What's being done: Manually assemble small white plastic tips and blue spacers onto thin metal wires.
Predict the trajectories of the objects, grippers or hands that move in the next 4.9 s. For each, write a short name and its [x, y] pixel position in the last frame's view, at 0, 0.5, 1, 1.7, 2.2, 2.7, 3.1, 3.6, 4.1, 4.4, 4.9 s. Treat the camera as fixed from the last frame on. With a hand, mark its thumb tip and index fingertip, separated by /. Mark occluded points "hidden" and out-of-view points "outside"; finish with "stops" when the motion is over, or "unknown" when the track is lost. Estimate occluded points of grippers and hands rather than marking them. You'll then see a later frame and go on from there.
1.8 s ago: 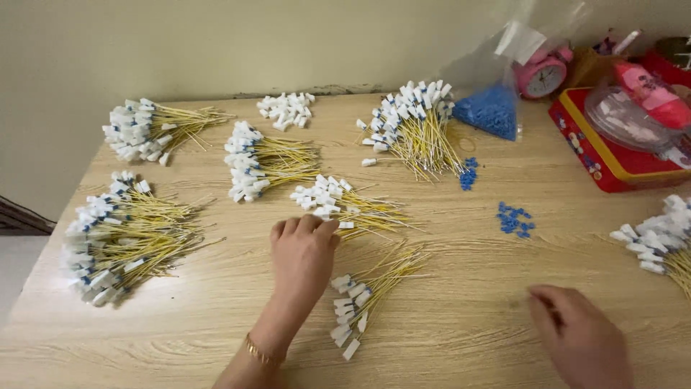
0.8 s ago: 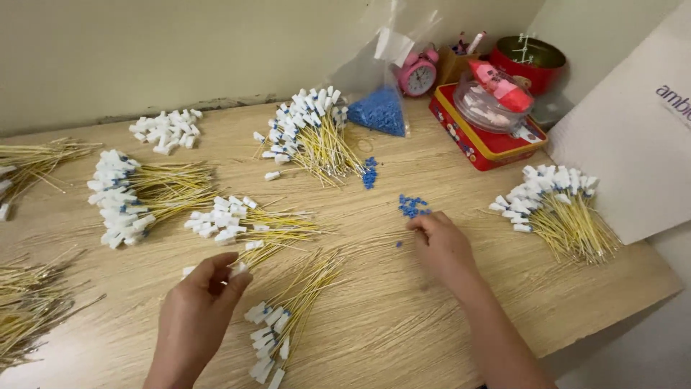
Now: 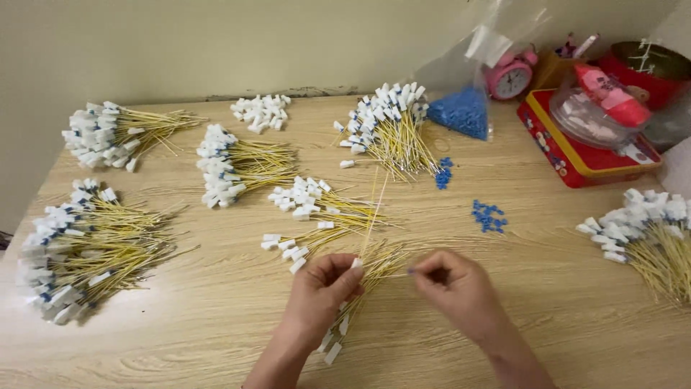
yellow wire with white tip: [366, 240] [385, 254] [386, 261] hidden hidden hidden hidden hidden hidden hidden hidden
yellow wire with white tip: hidden hidden hidden hidden hidden [334, 230] [347, 251] [378, 248] [372, 251] [378, 250] hidden
small blue spacer: [411, 271] [395, 273] [378, 274] hidden hidden hidden hidden hidden hidden hidden hidden
small blue spacer: hidden hidden hidden hidden hidden [465, 250] hidden hidden hidden [364, 263] hidden
left hand: [358, 270]/[360, 266] [375, 285]/[379, 275] [378, 290]/[378, 272] [350, 293]/[343, 280] [337, 230]/[331, 225] [322, 241]/[315, 236] [338, 258]/[341, 245] [360, 271]/[366, 262] [364, 276]/[368, 262] [362, 274]/[369, 263] [314, 235]/[311, 221]
right hand: [418, 276]/[420, 271] [384, 278]/[377, 271] [387, 281]/[378, 273] [425, 265]/[418, 250] [510, 244]/[510, 236] [489, 242]/[493, 237] [470, 250]/[482, 253] [377, 264]/[375, 259] [372, 271]/[364, 255] [374, 282]/[364, 260] [484, 256]/[482, 238]

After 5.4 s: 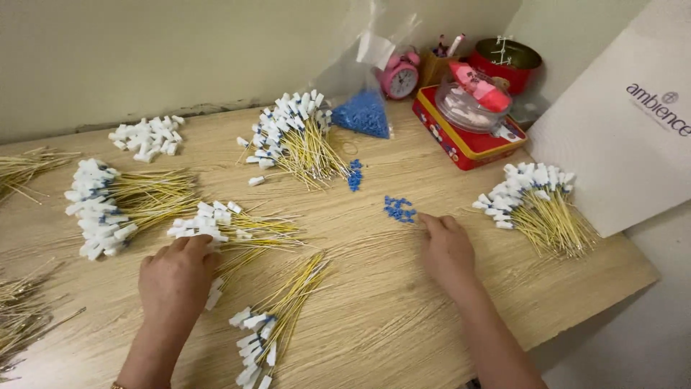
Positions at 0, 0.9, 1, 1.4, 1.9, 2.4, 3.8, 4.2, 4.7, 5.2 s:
yellow wire with white tip: hidden hidden [261, 291] [279, 278] [279, 269] [275, 271] hidden hidden hidden hidden
yellow wire with white tip: hidden hidden hidden hidden hidden hidden hidden [239, 245] [283, 259] [287, 275]
small blue spacer: hidden hidden hidden [283, 278] [274, 287] [264, 289] hidden hidden hidden hidden
left hand: [215, 254]/[208, 245] [245, 286]/[247, 271] [252, 286]/[257, 269] [268, 299]/[270, 275] [277, 301]/[277, 284] [269, 300]/[267, 284] [223, 242]/[219, 236] [219, 254]/[212, 242] [269, 293]/[274, 281] [282, 304]/[287, 286]
right hand: [428, 235]/[424, 216] [331, 278]/[325, 274] [305, 289]/[299, 283] [287, 281]/[283, 274] [279, 290]/[273, 282] [283, 305]/[262, 288] [398, 226]/[404, 217] [400, 218]/[408, 217] [298, 284]/[292, 273] [290, 285]/[281, 282]

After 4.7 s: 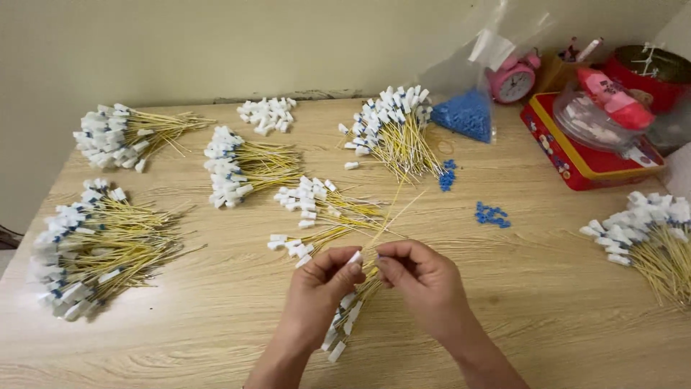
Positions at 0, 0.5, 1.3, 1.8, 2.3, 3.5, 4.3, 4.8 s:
yellow wire with white tip: [373, 239] [376, 253] [369, 274] hidden hidden hidden hidden hidden
yellow wire with white tip: hidden hidden hidden hidden hidden [362, 226] [368, 235] [368, 241]
left hand: [356, 267]/[360, 257] [367, 278]/[373, 263] [351, 284]/[348, 274] [310, 223]/[305, 216] [312, 229]/[311, 220] [349, 251]/[348, 236] [363, 267]/[361, 251] [362, 269]/[363, 253]
right hand: [384, 264]/[380, 253] [379, 263]/[370, 259] [395, 288]/[381, 275] [523, 251]/[527, 239] [507, 231]/[513, 222] [405, 244]/[398, 236] [368, 259]/[362, 251] [374, 275]/[361, 252]

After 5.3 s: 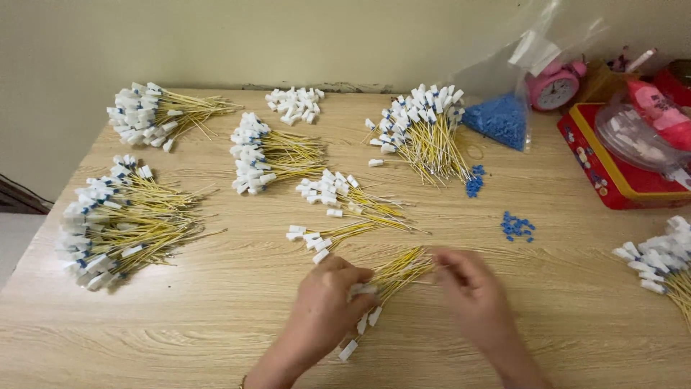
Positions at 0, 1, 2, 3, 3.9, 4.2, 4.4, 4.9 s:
yellow wire with white tip: hidden [346, 217] [394, 226] [396, 230] [396, 234] [392, 240] [396, 239] hidden
small blue spacer: hidden hidden [461, 249] [387, 249] [385, 247] [383, 249] [382, 253] hidden
left hand: [375, 298]/[368, 274] [347, 223]/[341, 213] [370, 249]/[377, 239] [380, 259]/[383, 247] [384, 263]/[385, 250] [379, 260]/[382, 249] [381, 261]/[383, 248] [322, 207]/[326, 194]
right hand: [440, 272]/[435, 254] [513, 235]/[522, 233] [467, 251]/[471, 253] [395, 254]/[389, 246] [392, 253]/[388, 245] [392, 264]/[383, 247] [399, 270]/[388, 252] [540, 254]/[542, 237]

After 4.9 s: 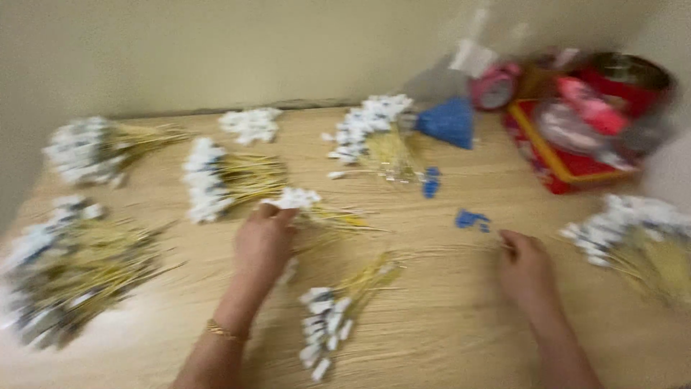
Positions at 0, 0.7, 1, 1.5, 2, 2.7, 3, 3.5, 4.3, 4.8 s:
yellow wire with white tip: hidden [318, 223] [349, 239] [340, 236] [352, 240] [355, 252] [357, 253] hidden hidden hidden
small blue spacer: hidden [474, 254] hidden hidden hidden [352, 257] [348, 260] hidden hidden hidden
small blue spacer: hidden hidden hidden hidden hidden hidden hidden hidden [484, 241] [432, 254]
left hand: [291, 228]/[294, 214] [306, 248]/[307, 234] [333, 264]/[339, 257] [336, 267]/[341, 259] [340, 271]/[345, 259] [350, 274]/[356, 261] [346, 271]/[354, 261] [325, 241]/[318, 231] [333, 227]/[329, 222] [329, 227]/[328, 220]
right hand: [504, 250]/[503, 233] [487, 247]/[492, 238] [467, 255]/[468, 246] [463, 257]/[464, 252] [366, 270]/[360, 263] [360, 266]/[352, 255] [357, 279]/[350, 262] [480, 241]/[478, 227] [500, 241]/[499, 231] [479, 245]/[481, 241]

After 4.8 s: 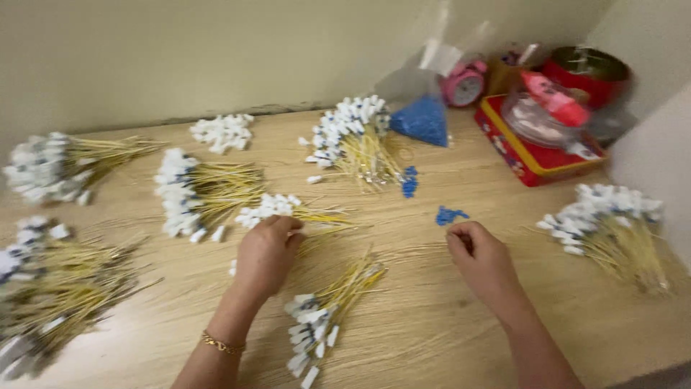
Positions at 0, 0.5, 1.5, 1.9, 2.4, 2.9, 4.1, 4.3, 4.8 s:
yellow wire with white tip: [304, 229] [334, 252] [347, 279] hidden hidden hidden hidden hidden hidden
yellow wire with white tip: hidden hidden hidden hidden hidden [306, 263] [341, 264] [340, 266] hidden
small blue spacer: [404, 253] [336, 277] [338, 290] hidden hidden hidden hidden hidden hidden
small blue spacer: hidden hidden hidden hidden [459, 234] hidden [334, 281] [329, 284] hidden
left hand: [299, 234]/[298, 228] [318, 282]/[322, 277] [332, 293]/[339, 288] [278, 248]/[282, 237] [276, 242]/[271, 232] [300, 269]/[306, 262] [334, 297]/[340, 282] [331, 294]/[337, 283] [256, 273]/[256, 266]
right hand: [449, 239]/[452, 235] [340, 286]/[335, 280] [355, 299]/[346, 286] [472, 229]/[469, 218] [471, 230]/[471, 224] [451, 236]/[456, 234] [343, 291]/[336, 283] [343, 295]/[333, 285] [426, 266]/[417, 252]

